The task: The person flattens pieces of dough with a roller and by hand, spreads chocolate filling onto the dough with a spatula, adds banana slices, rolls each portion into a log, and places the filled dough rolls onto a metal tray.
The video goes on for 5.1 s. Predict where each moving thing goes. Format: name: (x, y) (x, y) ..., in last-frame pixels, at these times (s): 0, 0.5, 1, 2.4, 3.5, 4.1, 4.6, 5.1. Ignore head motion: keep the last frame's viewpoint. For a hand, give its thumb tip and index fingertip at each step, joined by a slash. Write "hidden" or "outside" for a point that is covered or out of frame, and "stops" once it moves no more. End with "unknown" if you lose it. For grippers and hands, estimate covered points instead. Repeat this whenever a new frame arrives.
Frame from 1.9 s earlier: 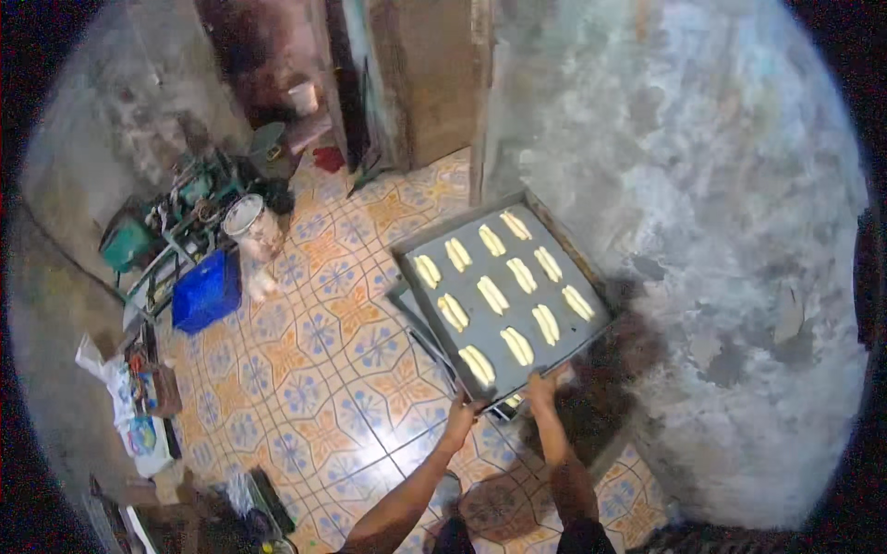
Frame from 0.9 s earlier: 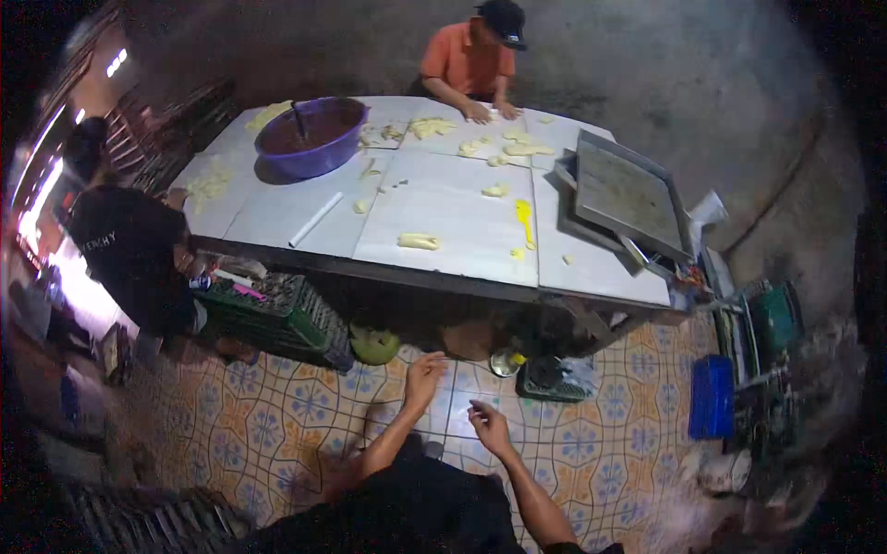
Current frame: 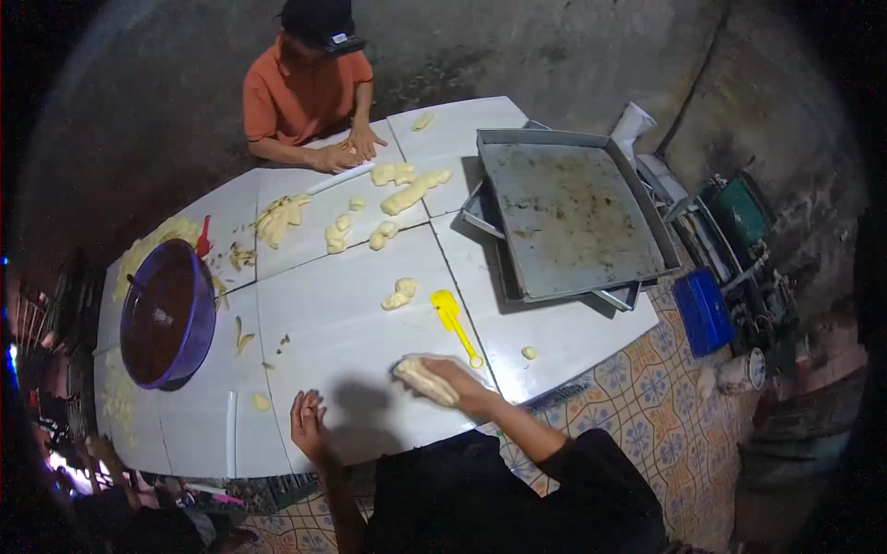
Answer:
double dough roll: (427, 382) (537, 266) stops
white rolling pin: (231, 434) (231, 434) (231, 434) (231, 434) (231, 434) (299, 416) (350, 418) (329, 360)
pale dough portion: (259, 402) (259, 402) (259, 402) (261, 402) hidden (336, 390) (346, 398) (342, 389)
left hand: (300, 406)/(297, 387) (315, 422)/(307, 410) (316, 437)/(309, 427) (295, 445)/(285, 434) (387, 422)/(356, 380) (297, 438)/(287, 424) (342, 429)/(336, 412) (313, 323)/(290, 304)
right hand: (419, 362)/(401, 358) (554, 248)/(561, 227) (447, 426)/(447, 400) (279, 411)/(268, 400) (377, 413)/(363, 388) (380, 403)/(359, 372) (390, 415)/(381, 400) (368, 321)/(364, 306)

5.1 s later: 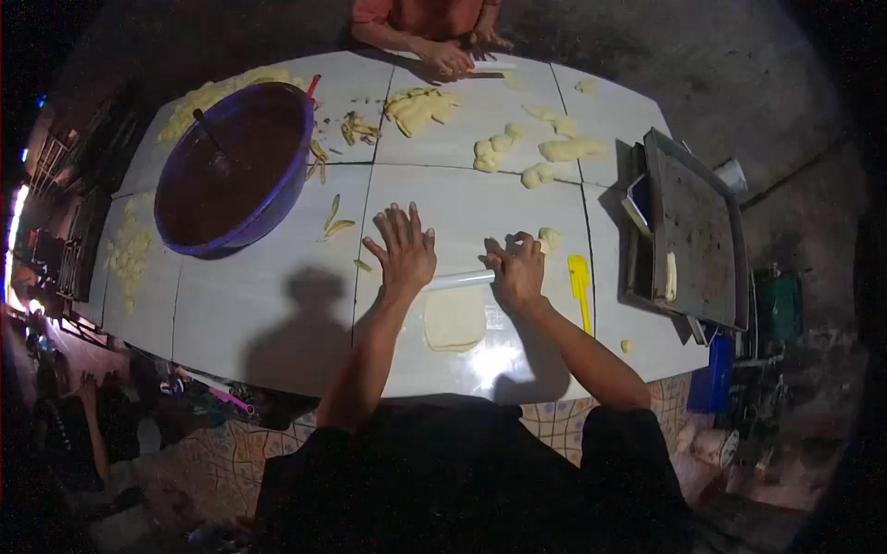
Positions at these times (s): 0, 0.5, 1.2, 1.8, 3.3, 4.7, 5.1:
white rolling pin: (446, 283) (391, 287) (307, 352) (297, 356) (308, 350) (333, 312) (333, 312)
yellow plastic spatula: (579, 288) (580, 284) (271, 191) (265, 190) (574, 307) (588, 305) (588, 305)
banana slice: (338, 229) (338, 229) (338, 229) (338, 229) (338, 229) (455, 318) (455, 326)
left hand: (430, 233)/(410, 203) (393, 300)/(402, 264) (337, 360)/(319, 340) (323, 363)/(312, 347) (328, 353)/(312, 330) (446, 315)/(446, 307) (449, 341)/(448, 334)
right hand: (493, 255)/(495, 238) (578, 284)/(583, 262) (303, 186)/(295, 177) (279, 198)/(274, 205) (574, 301)/(575, 276) (461, 321)/(458, 312) (472, 346)/(466, 339)

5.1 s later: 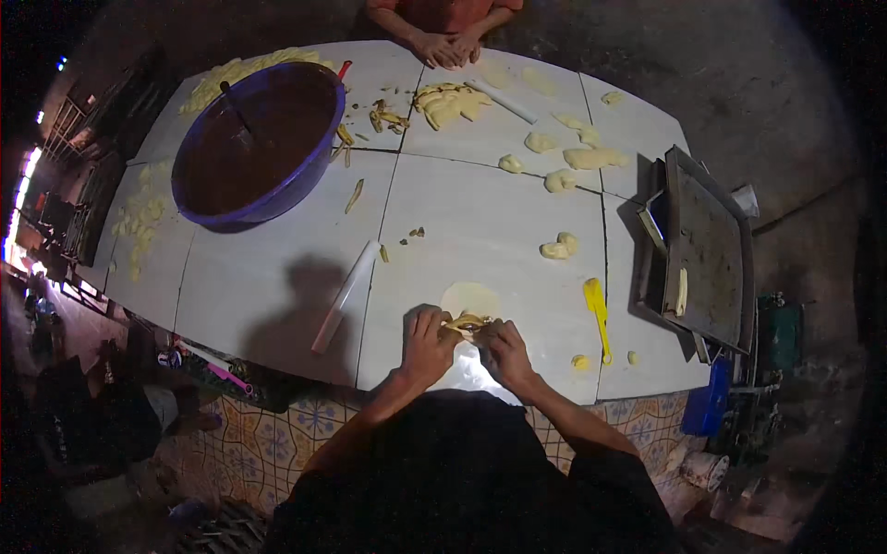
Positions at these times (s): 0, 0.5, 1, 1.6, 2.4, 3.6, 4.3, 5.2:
white rolling pin: (346, 296) (346, 296) (346, 296) (346, 296) (346, 296) (346, 296) (447, 310) (471, 261)
pale dough portion: (470, 309) (465, 303) (466, 301) (470, 280) (464, 367) stops
pale dough portion: (567, 241) (567, 241) (567, 241) (567, 241) (601, 231) (466, 303) (459, 304) (469, 299)
left hand: (459, 336)/(459, 329) (452, 317)/(458, 303) (459, 316)/(448, 285) (455, 284)/(465, 254) (436, 318)/(438, 300) (473, 335)/(459, 287) (432, 322)/(441, 304) (450, 211)/(425, 177)
right hand: (481, 343)/(476, 335) (485, 322)/(481, 304) (468, 321)/(483, 292) (484, 291)/(477, 272) (589, 221)/(590, 218) (477, 331)/(477, 304) (490, 319)/(489, 299) (548, 249)/(553, 237)

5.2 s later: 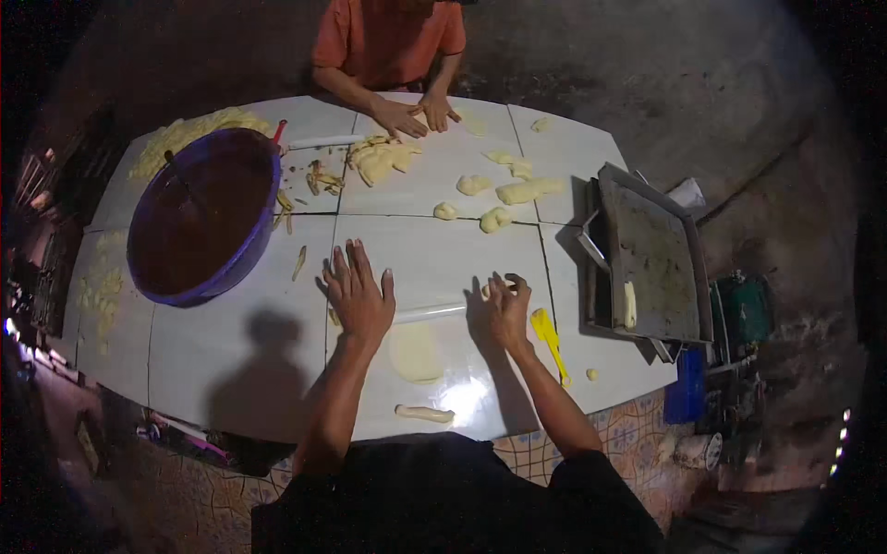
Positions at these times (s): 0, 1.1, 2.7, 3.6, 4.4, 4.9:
white rolling pin: (413, 314) (273, 422) (273, 411) (271, 415) (329, 389) (329, 389)
yellow plastic spatula: (549, 341) (216, 270) (483, 369) (541, 336) stops
banana slice: (299, 262) (299, 262) (299, 262) (297, 271) (407, 345) (410, 358)
left hand: (387, 268)/(359, 238) (299, 409)/(286, 394) (286, 399)/(271, 382) (294, 409)/(273, 392) (397, 344)/(397, 338) (400, 367)/(400, 358)
right hand: (489, 288)/(492, 274) (237, 259)/(228, 250) (497, 377)/(486, 360) (317, 271)/(306, 264) (424, 351)/(412, 336) (434, 371)/(426, 355)

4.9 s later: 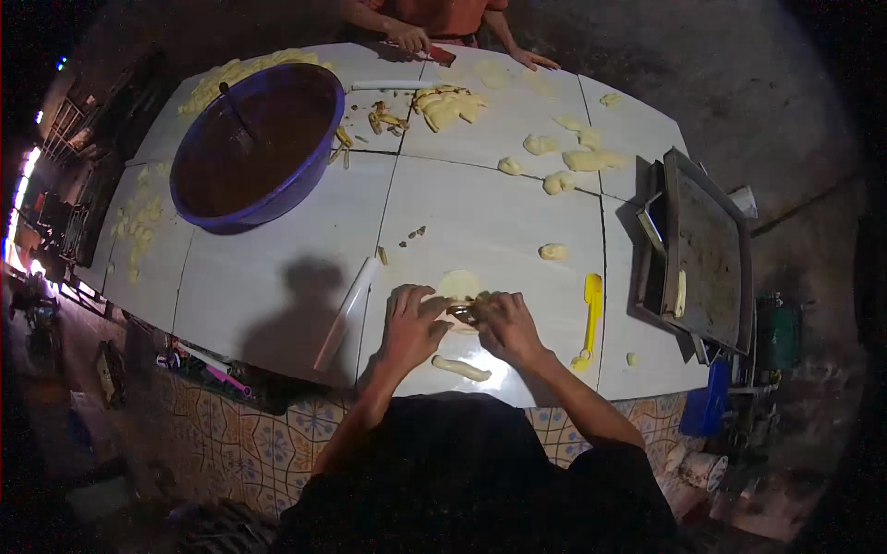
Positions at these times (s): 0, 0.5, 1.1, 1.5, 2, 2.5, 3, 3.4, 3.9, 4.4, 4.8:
pale dough portion: (462, 368) (462, 368) (462, 368) (462, 368) (462, 369) (461, 371) (460, 371) (465, 371) (457, 334) (660, 272) (697, 296)
pale dough portion: (460, 299) (458, 292) (460, 289) (464, 267) (462, 358) (463, 361) (462, 361) (467, 361) (462, 326) (665, 270) (703, 296)
left hand: (445, 319)/(447, 308) (443, 301)/(448, 296) (444, 311)/(433, 284) (443, 261)/(424, 224) (435, 358)/(450, 340) (442, 372)/(458, 336) (441, 370)/(452, 343) (446, 371)/(457, 349) (421, 328)/(425, 303) (420, 341)/(423, 318) (409, 347)/(412, 321)
right hand: (479, 328)/(474, 310) (475, 305)/(467, 290) (466, 316)/(483, 288) (477, 258)/(483, 238) (490, 374)/(476, 354) (463, 385)/(462, 350) (476, 370)/(468, 354) (476, 384)/(478, 355) (459, 346)/(463, 309) (675, 278)/(668, 280) (710, 314)/(702, 317)

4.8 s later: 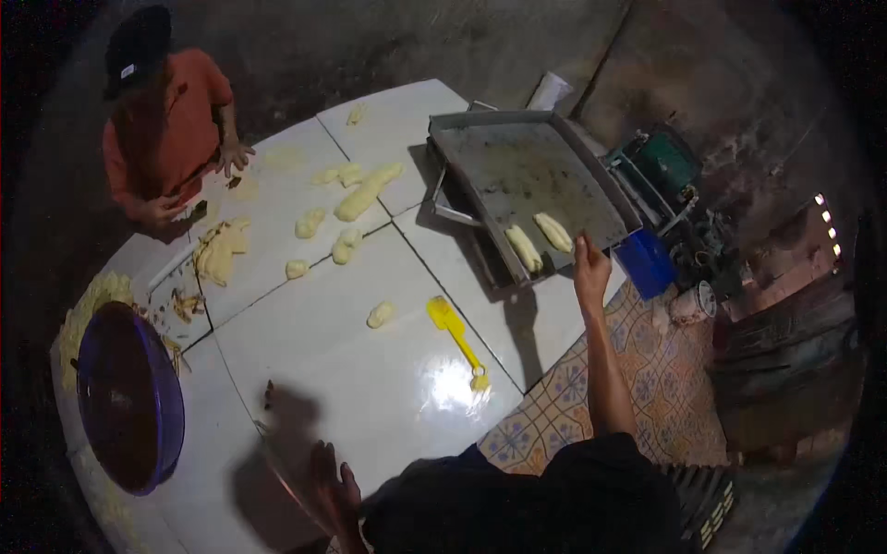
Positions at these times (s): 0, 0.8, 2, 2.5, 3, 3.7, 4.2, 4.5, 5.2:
white rolling pin: (290, 485) (290, 485) (290, 485) (290, 485) (290, 485) (364, 463) (324, 412) (317, 401) (292, 510)
yellow plastic spatula: (455, 335) (455, 335) (455, 335) (455, 335) (455, 335) (455, 335) (455, 335) (453, 333) (295, 355)
pale dough portion: (380, 314) (380, 314) (353, 350) (353, 433) (355, 425) (363, 430) (355, 427) stops
left hand: (346, 465)/(330, 445) (348, 476)/(336, 460) (349, 430)/(345, 419) (366, 446)/(340, 429) (351, 455)/(304, 445) (358, 463)/(353, 450) (296, 376)/(265, 361) (323, 392)/(304, 360) (316, 498)/(287, 486)
right hand: (576, 239)/(573, 242) (421, 439)/(413, 413) (359, 343)/(357, 336) (377, 432)/(358, 413) (386, 429)/(372, 408) (405, 435)/(391, 423) (345, 365)/(337, 351) (439, 311)/(439, 292) (309, 331)/(322, 321)

